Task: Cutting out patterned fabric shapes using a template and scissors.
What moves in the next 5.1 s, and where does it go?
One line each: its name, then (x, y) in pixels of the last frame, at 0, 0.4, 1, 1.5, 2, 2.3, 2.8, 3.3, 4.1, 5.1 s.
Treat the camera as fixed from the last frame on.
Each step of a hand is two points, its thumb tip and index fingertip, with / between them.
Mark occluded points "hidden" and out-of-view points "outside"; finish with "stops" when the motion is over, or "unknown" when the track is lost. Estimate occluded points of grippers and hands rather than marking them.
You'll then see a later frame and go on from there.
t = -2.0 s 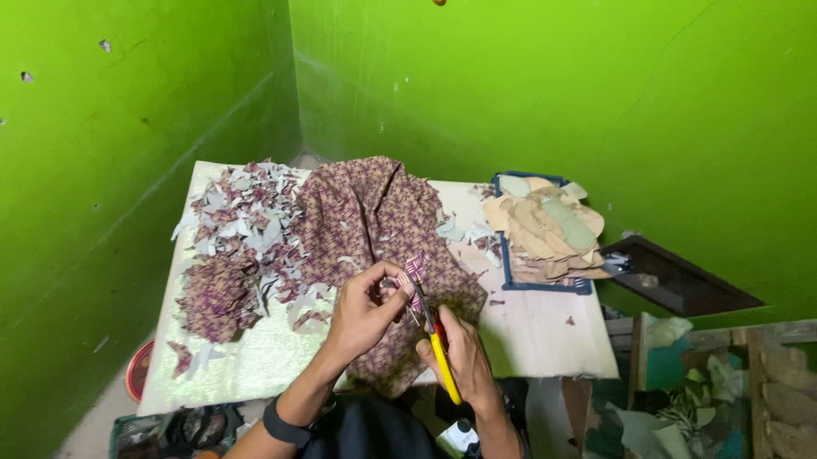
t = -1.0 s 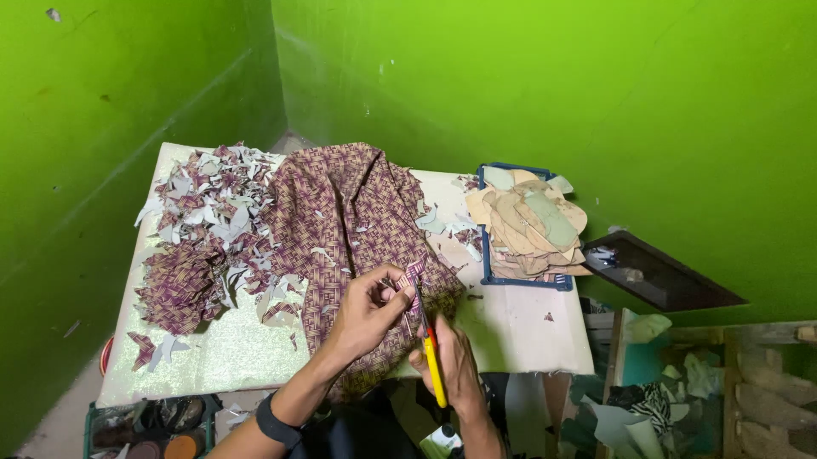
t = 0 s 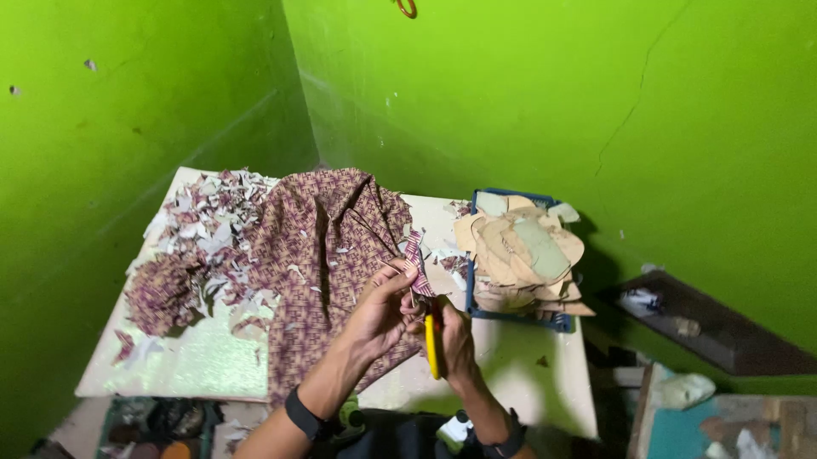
scissors with yellow and red handles: (428, 312) (433, 284) (425, 313) (433, 328) (420, 331) (420, 331) (420, 331) (420, 331) (420, 331) (424, 322)
small pink template: hidden hidden (349, 290) (342, 314) (310, 343) (255, 354) hidden hidden (167, 286) (336, 319)
small patterned fabric cutout: (414, 270) (423, 263) (347, 292) (343, 316) (311, 344) (255, 355) (178, 311) (136, 267) hidden hidden
left hand: (411, 270)/(412, 272) (419, 260)/(412, 265) (350, 294)/(352, 296) (346, 312)/(347, 319) (312, 352)/(312, 349) (255, 366)/(248, 367) (161, 317)/(160, 319) (118, 276)/(121, 265) (157, 281)/(162, 283) (323, 315)/(316, 316)
right hand: (416, 310)/(418, 309) (411, 294)/(419, 287) (436, 326)/(444, 310) (432, 342)/(441, 335) (320, 348)/(307, 327) (258, 348)/(250, 342) (194, 307)/(194, 300) (156, 266)/(159, 259) (166, 306)/(176, 303) (426, 333)/(433, 318)

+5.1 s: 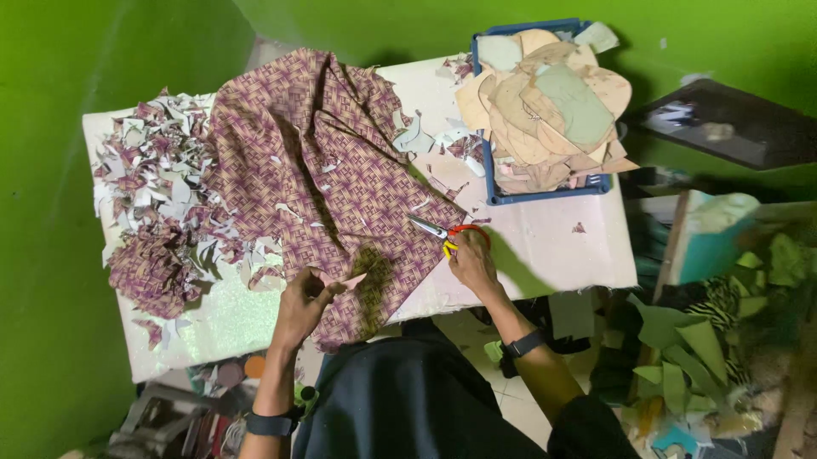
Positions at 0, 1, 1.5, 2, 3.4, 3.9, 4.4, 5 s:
scissors with yellow and red handles: (448, 235) (431, 252) (388, 264) (387, 284) (404, 200) (448, 203) (398, 209) (377, 251)
large purple patterned fabric sheet: (329, 185) (329, 185) (329, 185) (336, 181) (300, 172) (310, 178) (305, 172) (294, 161)
small pink template: (351, 282) (367, 285) (368, 303) (369, 330) (363, 237) (405, 235) (354, 252) (331, 318)
left hand: (335, 284)/(329, 284) (353, 286)/(345, 288) (334, 311)/(320, 308) (303, 322)/(305, 324) (251, 235)/(296, 264) (245, 257)/(292, 237) (346, 307)/(347, 280) (285, 259)/(304, 249)
right hand: (453, 254)/(458, 236) (422, 270)/(424, 258) (376, 302)/(383, 285) (380, 324)/(376, 302) (363, 264)/(365, 232) (406, 263)/(408, 237) (350, 276)/(357, 245) (352, 312)/(357, 285)

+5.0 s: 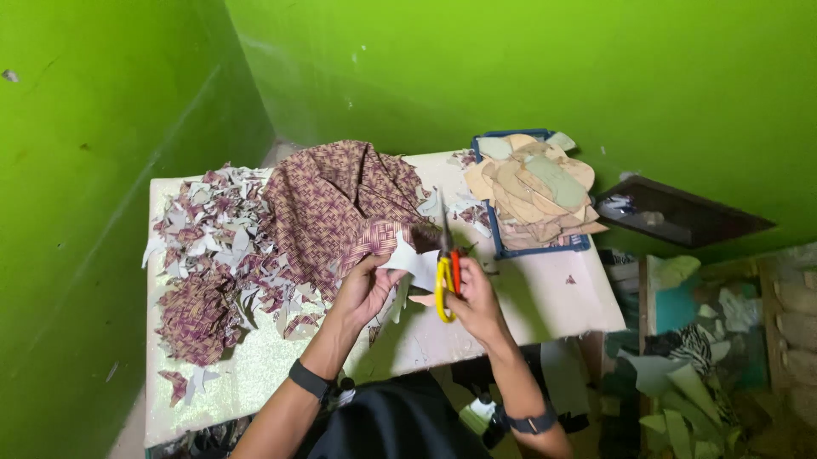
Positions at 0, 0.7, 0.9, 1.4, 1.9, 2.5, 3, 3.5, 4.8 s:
scissors with yellow and red handles: (447, 252) (485, 213) (448, 220) (480, 233) (457, 240) (451, 241) (440, 252) (438, 253) (478, 241)
small pink template: (425, 300) (440, 254) (415, 261) (442, 260) (430, 264) (427, 264) (416, 271) (408, 274) (420, 264)
left hand: (383, 256)/(396, 249) (446, 343)/(448, 279) (452, 310)/(450, 287) (402, 246)/(422, 250) (402, 252)/(420, 259) (402, 251)/(420, 257) (396, 248)/(415, 254) (395, 243)/(414, 253) (421, 277)/(418, 249)
right hand: (443, 292)/(448, 266) (457, 249)/(477, 223) (438, 257)/(449, 227) (464, 268)/(479, 242) (445, 273)/(458, 251) (433, 267)/(451, 250) (425, 274)/(440, 261) (423, 275)/(438, 265) (441, 253)/(464, 246)

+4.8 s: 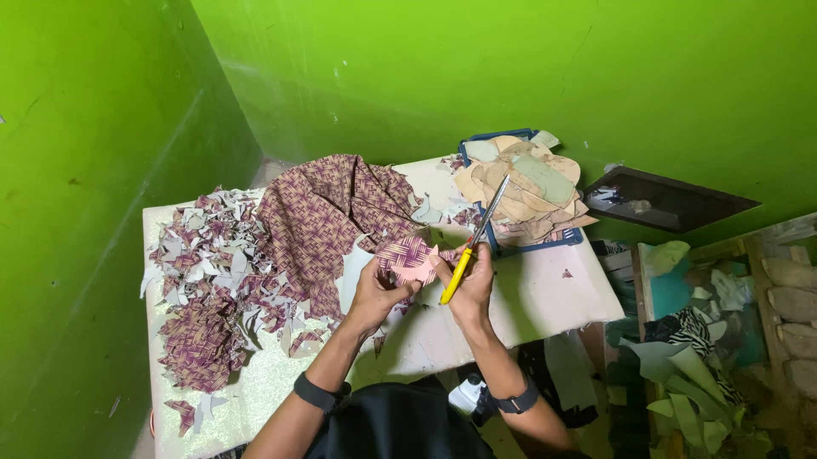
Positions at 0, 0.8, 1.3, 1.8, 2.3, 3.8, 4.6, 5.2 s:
scissors with yellow and red handles: (470, 245) (464, 247) (474, 247) (476, 257) (458, 321) (438, 307) (440, 311) (451, 313)
small pink template: (415, 272) (414, 275) (412, 274) (415, 272) (411, 255) (418, 264) stops
left hand: (416, 284)/(412, 257) (417, 276)/(418, 264) (414, 277)/(412, 262) (417, 278)/(416, 261) (407, 265)/(398, 248) (411, 272)/(408, 256) (412, 274)/(408, 255) (410, 279)/(400, 261)
right hand: (435, 259)/(457, 251) (431, 263)/(453, 255) (442, 261)/(461, 252) (451, 265)/(467, 265) (453, 328)/(452, 336) (437, 319)/(438, 338) (444, 318)/(432, 332) (453, 319)/(453, 341)

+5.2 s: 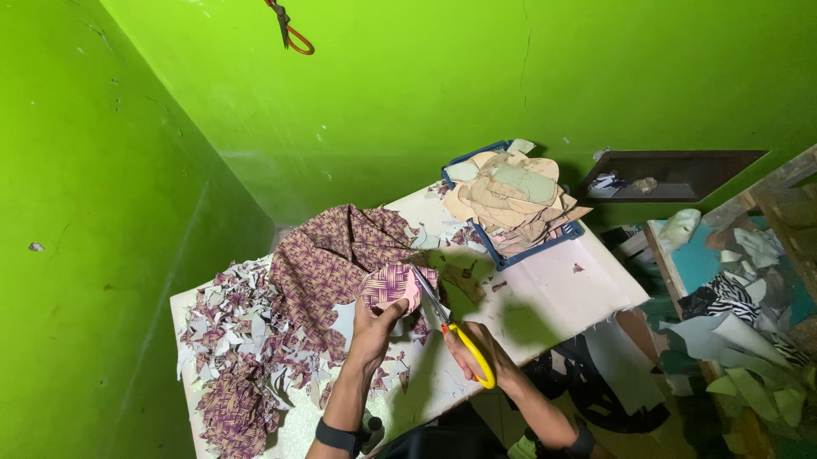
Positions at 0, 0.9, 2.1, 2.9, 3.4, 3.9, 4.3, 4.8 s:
scissors with yellow and red handles: (449, 326) (453, 330) (532, 308) (549, 265) (528, 254) (515, 258) (522, 252) (547, 230)
large purple patterned fabric sheet: (341, 263) (347, 262) (398, 246) (422, 229) (422, 217) (427, 208) stops
small pink template: (411, 292) (407, 302) (454, 305) (482, 295) (485, 285) (491, 276) (495, 275) (501, 270)
left hand: (403, 303)/(391, 288) (398, 311)/(387, 296) (434, 307)/(430, 277) (459, 294)/(460, 262) (467, 291)/(461, 263) (476, 281)/(476, 253) (481, 285)/(482, 267) (485, 280)/(483, 261)
right hand: (450, 332)/(460, 354) (452, 334)/(460, 355) (558, 312)/(539, 322) (561, 278)/(569, 270) (555, 268)/(537, 251) (556, 263)/(506, 250) (570, 244)/(527, 266) (586, 221)/(546, 229)

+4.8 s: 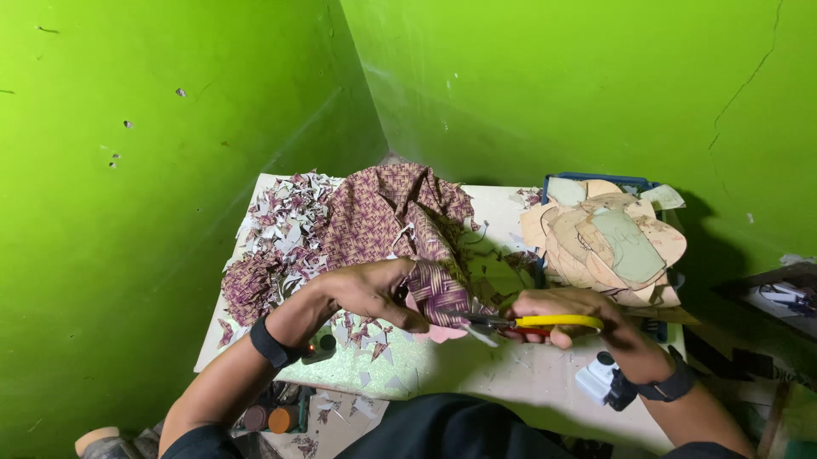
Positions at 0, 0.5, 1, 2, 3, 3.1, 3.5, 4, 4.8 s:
scissors with yellow and red handles: (514, 323) (511, 324) (506, 324) (508, 324) (504, 326) (504, 327) (501, 324) (500, 325) (491, 318)
small pink template: (442, 333) (435, 335) (435, 335) (441, 330) (440, 332) (441, 333) (441, 330) (443, 334) (444, 298)
left hand: (414, 333)/(434, 313) (403, 330)/(421, 310) (406, 334)/(427, 313) (417, 330)/(427, 319) (422, 332)/(421, 321) (421, 334)/(424, 323) (420, 328)/(425, 316) (423, 333)/(429, 318) (437, 309)/(441, 292)
right hand: (553, 343)/(524, 320) (554, 355)/(527, 339) (529, 326)/(512, 311) (554, 358)/(531, 330) (527, 356)/(521, 334) (542, 363)/(520, 334) (534, 371)/(514, 319) (547, 372)/(506, 324) (508, 355)/(493, 330)

